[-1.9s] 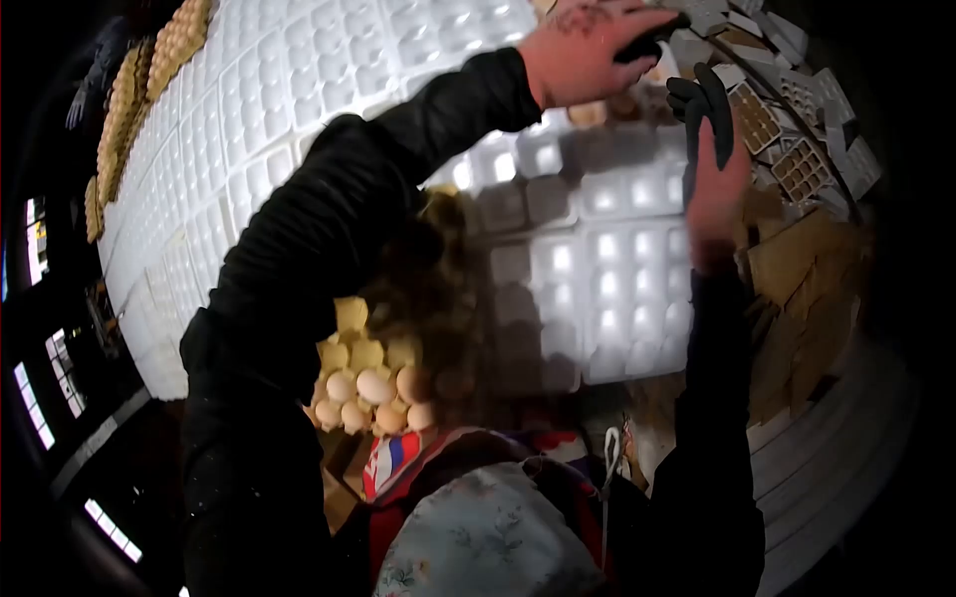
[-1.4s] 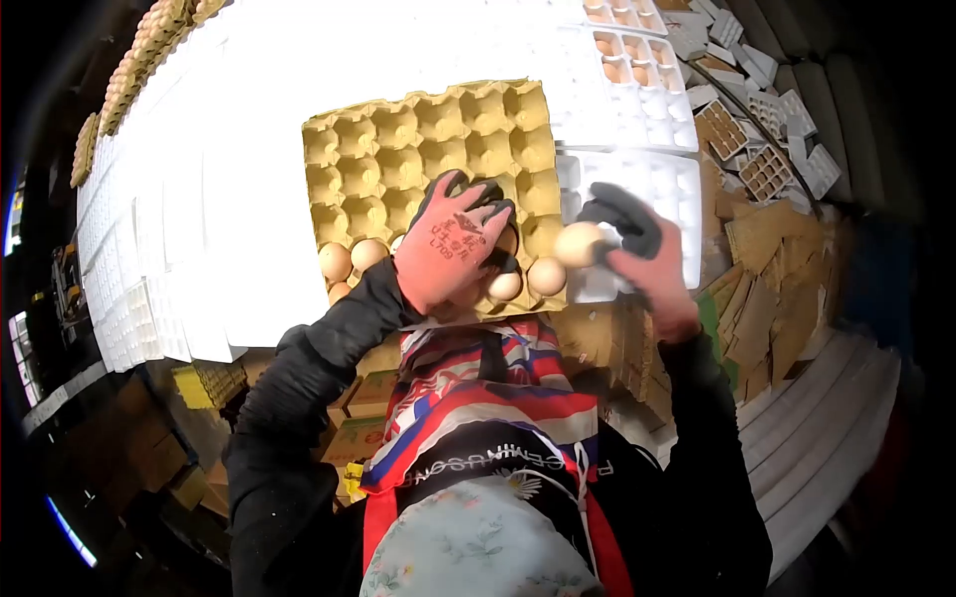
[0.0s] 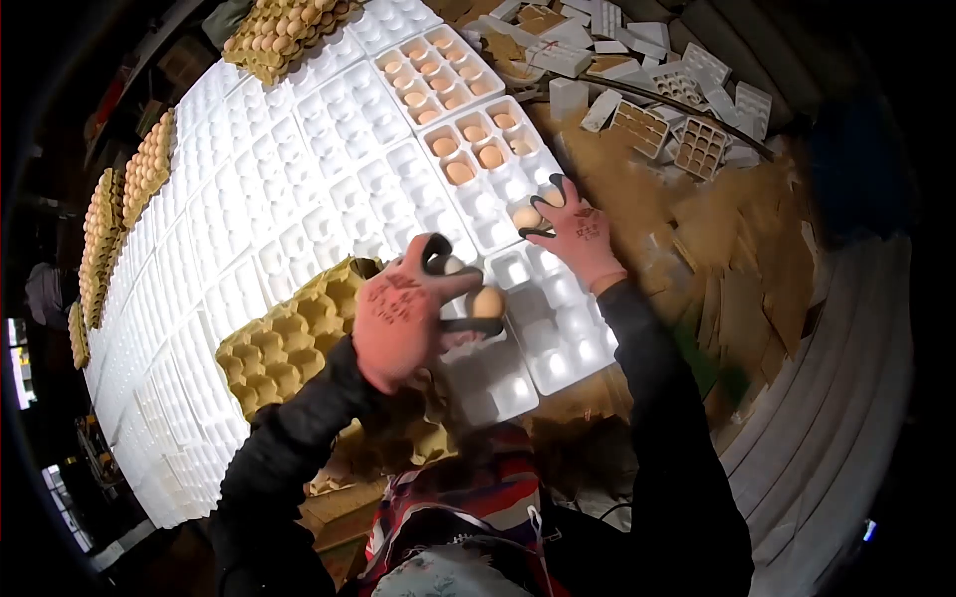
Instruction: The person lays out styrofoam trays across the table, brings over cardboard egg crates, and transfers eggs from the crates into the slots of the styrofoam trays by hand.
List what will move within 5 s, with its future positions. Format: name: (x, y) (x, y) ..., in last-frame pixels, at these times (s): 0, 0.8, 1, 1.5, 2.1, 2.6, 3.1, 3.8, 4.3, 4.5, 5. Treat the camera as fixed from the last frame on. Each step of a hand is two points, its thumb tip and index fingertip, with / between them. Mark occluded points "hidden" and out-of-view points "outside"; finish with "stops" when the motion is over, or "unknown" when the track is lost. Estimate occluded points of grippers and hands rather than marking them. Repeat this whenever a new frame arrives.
yellow cardboard egg crate: (332, 373) (332, 373) (332, 373) (332, 373) (332, 373) (332, 373) (332, 373) (300, 377) (211, 398) stops
handful of brown eggs: hidden hidden (246, 483) (217, 483) (240, 506) (363, 485) (540, 265) (457, 340) hidden hidden hidden
handful of brown eggs: hidden hidden (295, 466) (263, 467) (313, 476) (579, 315) (564, 280) (564, 280) hidden hidden hidden
handful of brown eggs: hidden hidden hidden hidden hidden hidden hidden (318, 316) (296, 291) (309, 315) (244, 301)
handful of brown eggs: hidden hidden hidden hidden hidden hidden hidden hidden (247, 347) (287, 326) (246, 332)
left hand: (475, 338)/(474, 276) (502, 175)/(514, 123) (209, 340)/(196, 296) (251, 469)/(223, 438) (273, 506)/(248, 473) (387, 513)/(366, 474) (547, 261)/(550, 230) (234, 464)/(234, 457) (176, 389)/(157, 368) (301, 330)/(292, 285) (240, 345)/(234, 311)
right hand: (534, 235)/(538, 203) (565, 197)/(576, 163) (349, 396)/(337, 363) (260, 477)/(262, 454) (329, 490)/(309, 466) (578, 326)/(584, 297) (575, 239)/(579, 214) (359, 462)/(350, 403) (300, 301)/(294, 267) (308, 322)/(304, 300) (234, 287)/(232, 273)

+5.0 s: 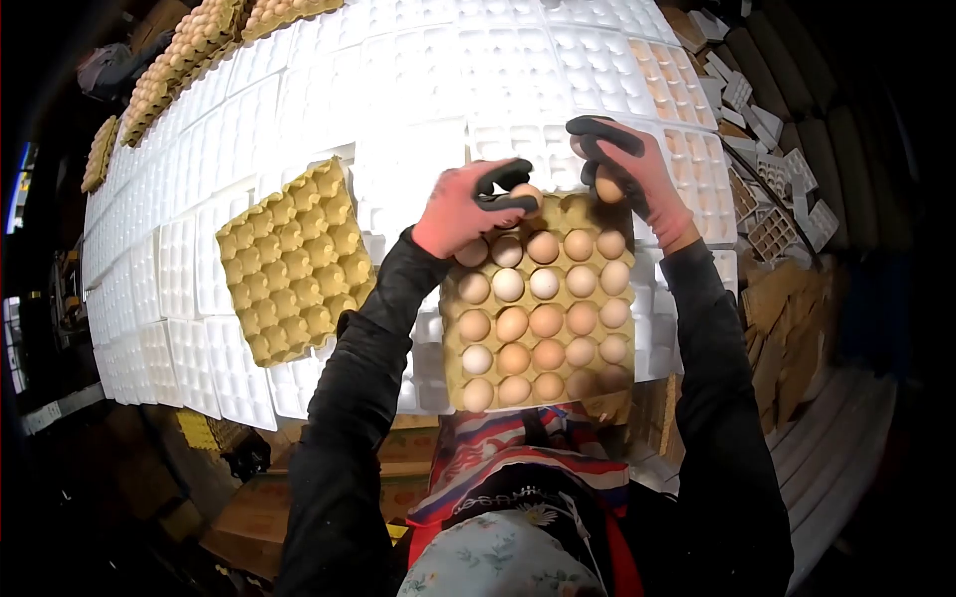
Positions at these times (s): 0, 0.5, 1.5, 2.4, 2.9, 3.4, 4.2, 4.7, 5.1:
handful of brown eggs: (600, 170) (595, 203) (729, 321) hidden hidden hidden hidden hidden hidden
handful of brown eggs: (520, 199) (470, 215) (694, 349) hidden hidden hidden hidden hidden hidden
handful of brown eggs: (593, 245) (593, 245) hidden (617, 244) (610, 229) (548, 227) (627, 97) (620, 92) (620, 92)
handful of brown eggs: hidden hidden hidden (513, 248) (466, 275) (474, 265) (589, 64) (583, 88) (583, 88)
left hand: (521, 209)/(519, 169) (467, 230)/(457, 194) (687, 375)/(706, 356) (534, 272)/(554, 222) (463, 316)/(465, 269) (486, 316)/(492, 273) (609, 64)/(620, 54) (596, 95)/(606, 56) (455, 314)/(421, 281)
right hand: (586, 149)/(569, 133) (606, 189)/(570, 183) (726, 337)/(739, 323) (625, 252)/(624, 213) (617, 233)/(595, 194) (559, 210)/(546, 222) (625, 74)/(625, 54) (681, 127)/(682, 107) (751, 392)/(754, 381)

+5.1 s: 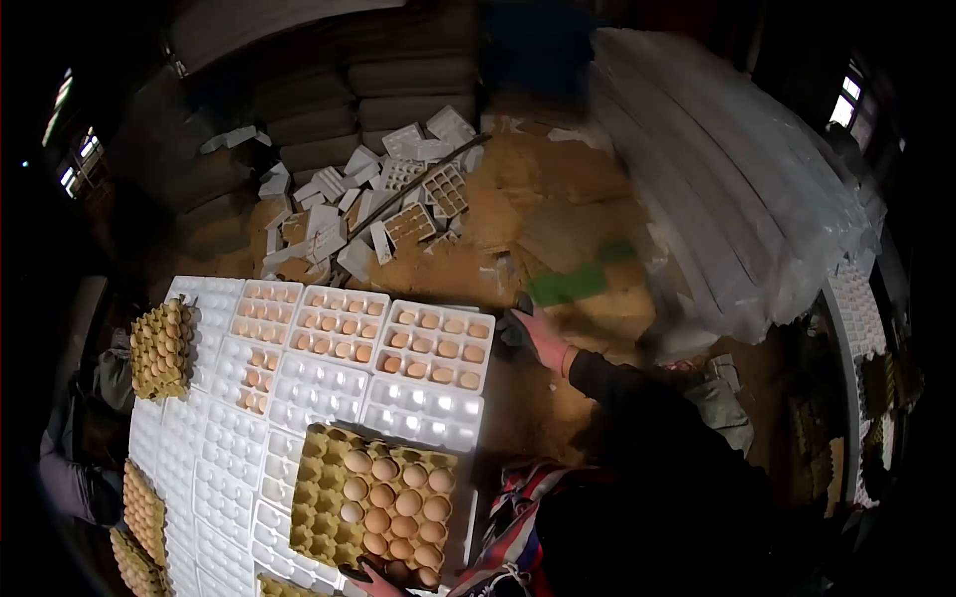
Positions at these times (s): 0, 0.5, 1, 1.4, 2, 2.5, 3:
handful of brown eggs: (391, 469) (391, 469) (350, 494) (350, 462) (327, 472) (319, 448) (285, 368)
handful of brown eggs: hidden hidden (352, 577) (333, 520) (342, 562) (287, 528) (272, 408)
left hand: (359, 569)/(337, 576) (379, 557)/(349, 563) (332, 575)/(330, 567) (338, 520)/(319, 513) (359, 565)/(340, 556) (282, 530)/(275, 517) (283, 423)/(279, 402)
right hand: (510, 314)/(508, 302) (327, 340)/(309, 323) (357, 499)/(325, 496) (338, 466)/(324, 457) (333, 492)/(320, 485) (299, 448)/(310, 456) (289, 377)/(279, 362)

